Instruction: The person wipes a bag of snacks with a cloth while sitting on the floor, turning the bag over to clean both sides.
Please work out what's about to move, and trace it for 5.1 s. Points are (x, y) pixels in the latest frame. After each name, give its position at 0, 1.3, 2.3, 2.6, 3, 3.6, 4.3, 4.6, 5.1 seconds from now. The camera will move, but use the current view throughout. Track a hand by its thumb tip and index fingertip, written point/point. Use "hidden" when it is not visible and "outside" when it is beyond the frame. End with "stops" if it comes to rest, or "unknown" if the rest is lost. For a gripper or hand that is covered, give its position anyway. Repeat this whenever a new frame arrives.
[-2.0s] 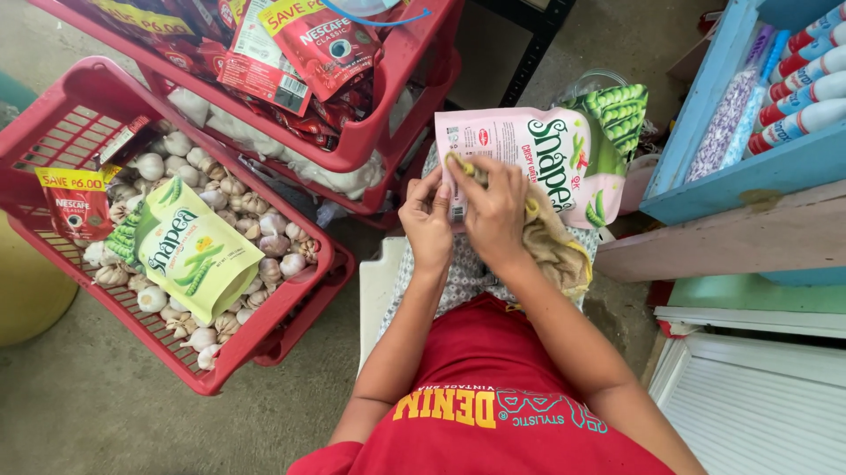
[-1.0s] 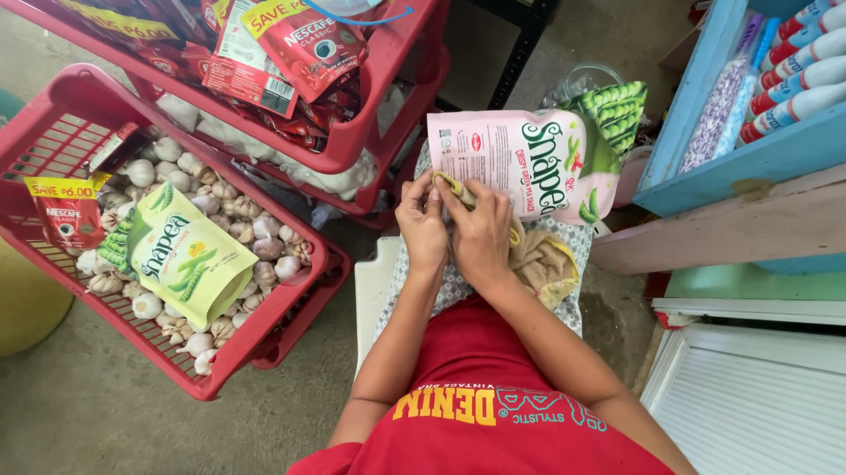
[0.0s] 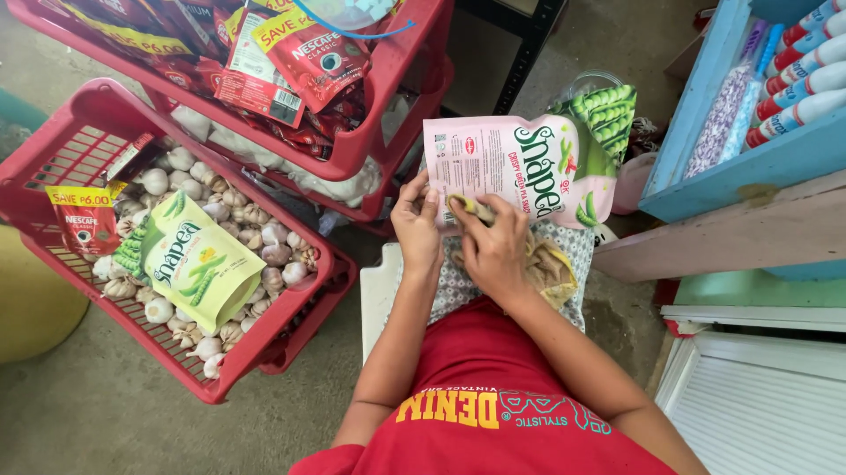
pink Snapea snack bag: (526, 165) (518, 169) (542, 142) (524, 163) (502, 171) (505, 176) (497, 170) stops
tan cloth with yellow trim: (542, 267) (554, 258) (579, 249) (595, 249) (567, 260) (563, 260) (552, 267) stops
left hand: (441, 190)/(430, 166) (427, 170)/(422, 170) (572, 155)/(556, 107) (560, 144)/(562, 101) (578, 124)/(579, 75) (595, 105)/(565, 96) (578, 98)/(571, 94) (578, 98)/(565, 90) (575, 98)/(559, 104)
right hand: (461, 224)/(449, 204) (633, 186)/(645, 149) (626, 184)/(625, 185) (674, 172)/(685, 142) (579, 158)/(584, 145) (578, 155)/(583, 139) (583, 177)/(584, 183) (584, 170)/(580, 161) (579, 167)/(575, 160)

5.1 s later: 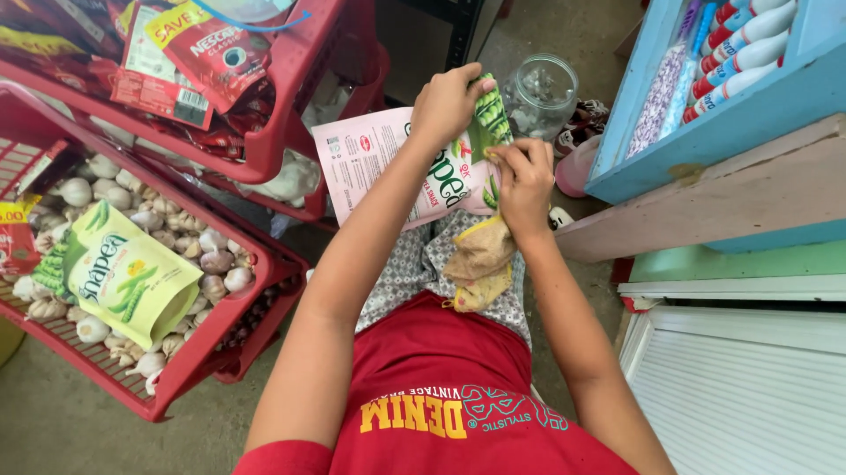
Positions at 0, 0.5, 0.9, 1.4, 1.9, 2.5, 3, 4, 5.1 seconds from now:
right hand: (497, 156)/(492, 149) (489, 147)/(481, 141) (494, 168)/(489, 161) (493, 190)/(489, 181) (494, 170)/(490, 159) (485, 158)/(486, 158) (485, 134)/(487, 130) (497, 188)/(493, 187) (499, 162)/(498, 163)

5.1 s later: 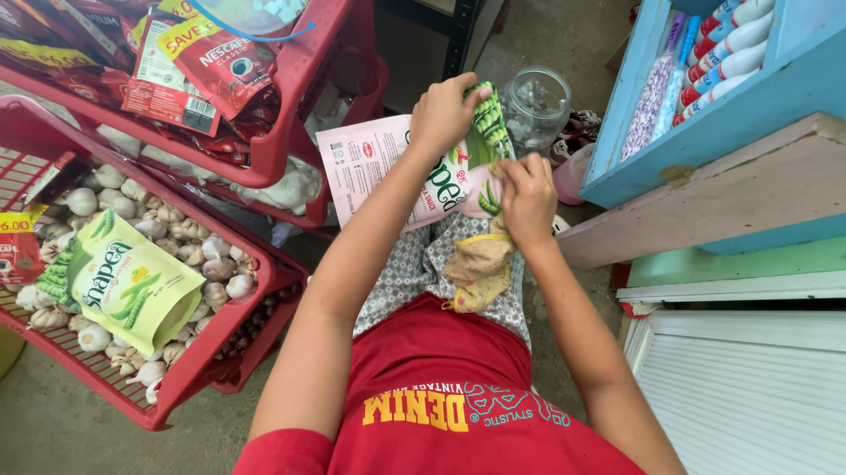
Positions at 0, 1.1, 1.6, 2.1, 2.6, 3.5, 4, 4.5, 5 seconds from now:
tan cloth with yellow trim: (480, 264) (482, 257) (482, 264) (484, 261) (482, 263) (486, 256) (489, 261) (494, 247) (494, 250)
right hand: (502, 166)/(501, 168) (501, 153)/(498, 149) (510, 201)/(503, 196) (515, 203)/(508, 196) (516, 192)/(510, 187) (514, 166)/(509, 160) (532, 216)/(532, 206) (540, 163)/(533, 154) (523, 242)/(532, 234)

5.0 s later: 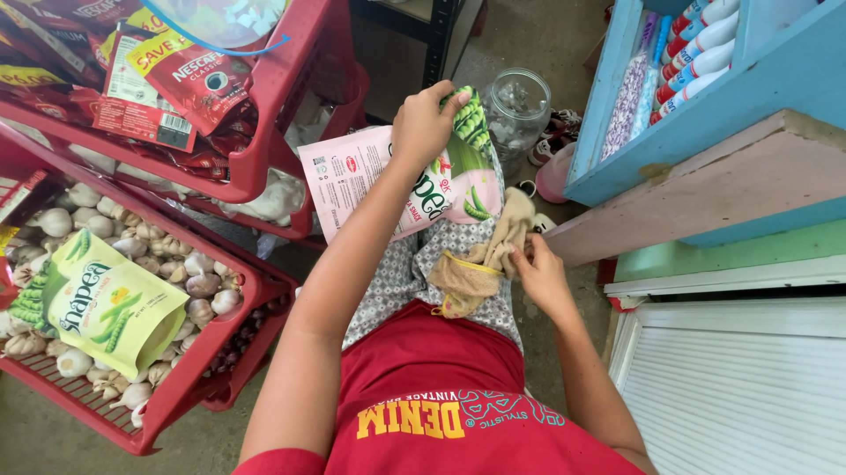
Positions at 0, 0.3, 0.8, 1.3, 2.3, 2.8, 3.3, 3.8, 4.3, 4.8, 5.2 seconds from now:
pink Snapea snack bag: (403, 174) (405, 178) (403, 175) (403, 178) (407, 181) (413, 180) (398, 181) (422, 137) (394, 138) (422, 158) (420, 161)
tan cloth with yellow trim: (484, 257) (486, 256) (466, 233) (467, 199) (478, 248) (388, 202) (451, 213) (506, 205) (531, 210) (581, 219) (504, 231)
left hand: (464, 96)/(454, 100) (467, 101)/(466, 103) (467, 97)/(460, 101) (434, 68)/(449, 101) (342, 163)/(294, 132) (358, 174)/(301, 140) (343, 163)/(297, 147) (325, 163)/(302, 156) (340, 223)/(352, 209) (374, 253)/(371, 264) (320, 226)/(340, 211)
right hand: (512, 248)/(521, 241) (533, 209)/(532, 223) (452, 248)/(463, 217) (433, 132)/(443, 97) (469, 243)/(473, 222) (347, 196)/(368, 147) (475, 126)/(474, 118) (538, 166)/(581, 143) (594, 171)/(603, 156) (662, 198)/(677, 179) (531, 124)/(543, 103)

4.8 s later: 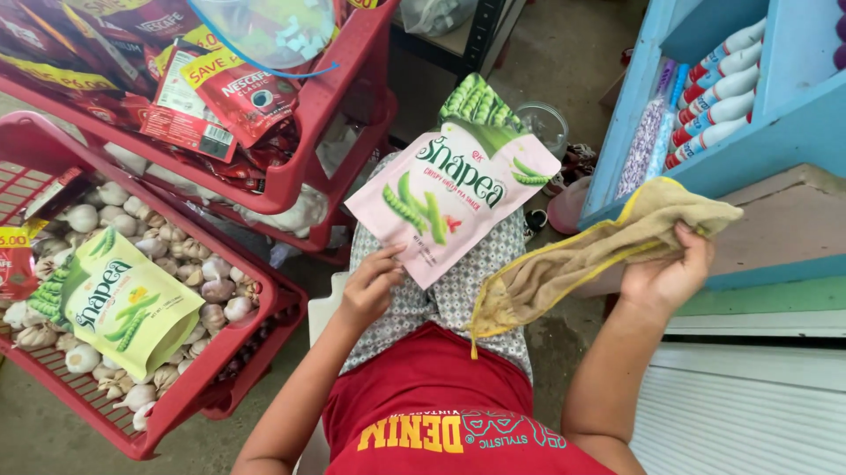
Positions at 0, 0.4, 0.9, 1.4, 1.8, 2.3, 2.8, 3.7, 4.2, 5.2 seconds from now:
pink Snapea snack bag: (452, 182) (449, 185) (441, 207) (446, 205) (438, 201) stops
tan cloth with yellow trim: (601, 251) (524, 256) (545, 262) (509, 240) (506, 261) (503, 244) (502, 239) (502, 234) (503, 252) (505, 250)
left hand: (399, 270)/(396, 280) (350, 240)/(368, 226) (376, 218)/(352, 189) (452, 205)/(440, 169) (455, 197)/(444, 157) stops
right hand: (684, 235)/(698, 218) (557, 157)/(568, 137) (610, 215)/(620, 205) (465, 220)/(476, 176) (470, 259)/(483, 221) (455, 226)/(461, 185) (452, 219)/(459, 174) (456, 201)/(464, 158) (462, 238)/(469, 196) (459, 238)/(471, 192)

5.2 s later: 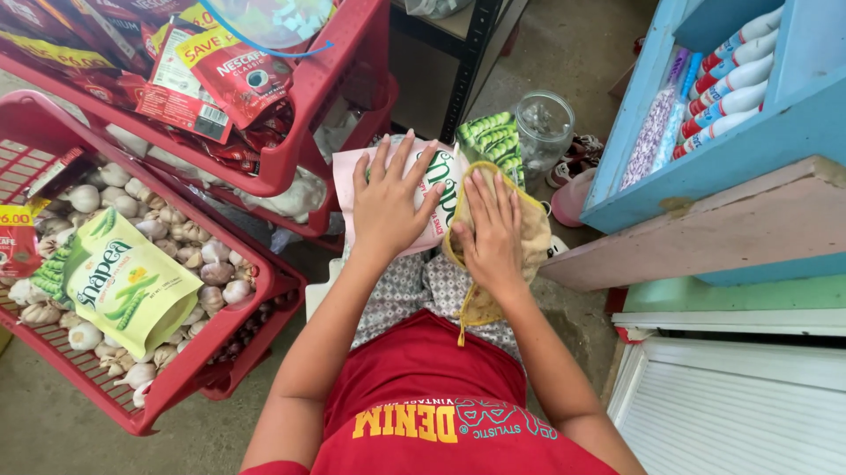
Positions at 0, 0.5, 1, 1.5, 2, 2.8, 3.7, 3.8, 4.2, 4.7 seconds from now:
tan cloth with yellow trim: (497, 240) (501, 233) (502, 260) (502, 255) (500, 242) (499, 275) (501, 277) (502, 267) (495, 280) (495, 269)
right hand: (450, 226)/(465, 179) (464, 197)/(483, 151) (476, 251)/(495, 206) (466, 239)/(489, 198) (465, 204)/(480, 165) (501, 222)/(487, 195) (506, 226)/(490, 195) (499, 196)/(480, 164) (504, 232)/(491, 198) (486, 196)/(477, 159)

